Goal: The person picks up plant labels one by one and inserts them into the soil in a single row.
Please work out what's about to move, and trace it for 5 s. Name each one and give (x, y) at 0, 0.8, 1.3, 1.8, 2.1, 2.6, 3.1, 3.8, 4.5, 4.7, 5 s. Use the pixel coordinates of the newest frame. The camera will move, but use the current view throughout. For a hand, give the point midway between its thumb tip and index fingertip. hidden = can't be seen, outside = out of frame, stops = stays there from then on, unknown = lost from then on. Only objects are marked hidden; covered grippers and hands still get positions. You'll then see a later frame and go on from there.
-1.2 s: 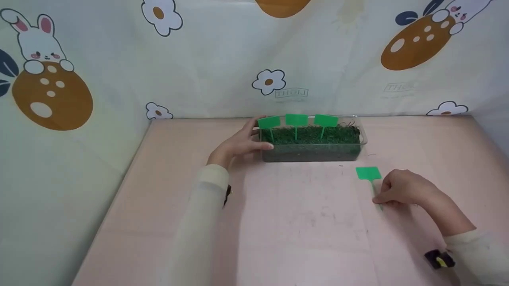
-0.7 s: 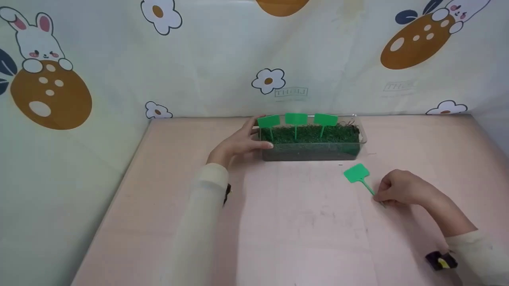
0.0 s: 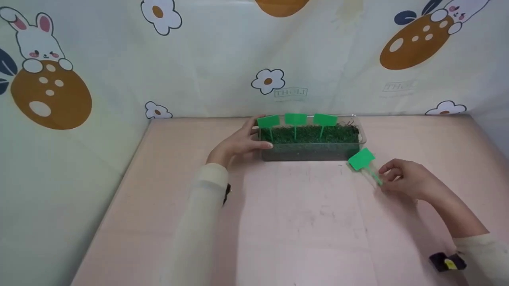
green T-shaped plant label: (363, 161) (409, 126) (399, 107) (366, 101) (358, 100) (362, 100) (358, 107) (353, 115) (358, 110) (352, 118) (352, 119)
right hand: (377, 184) (394, 155) (373, 131) (361, 115) (359, 109) (362, 105) (357, 111) (352, 118) (355, 115) (352, 121) (352, 123)

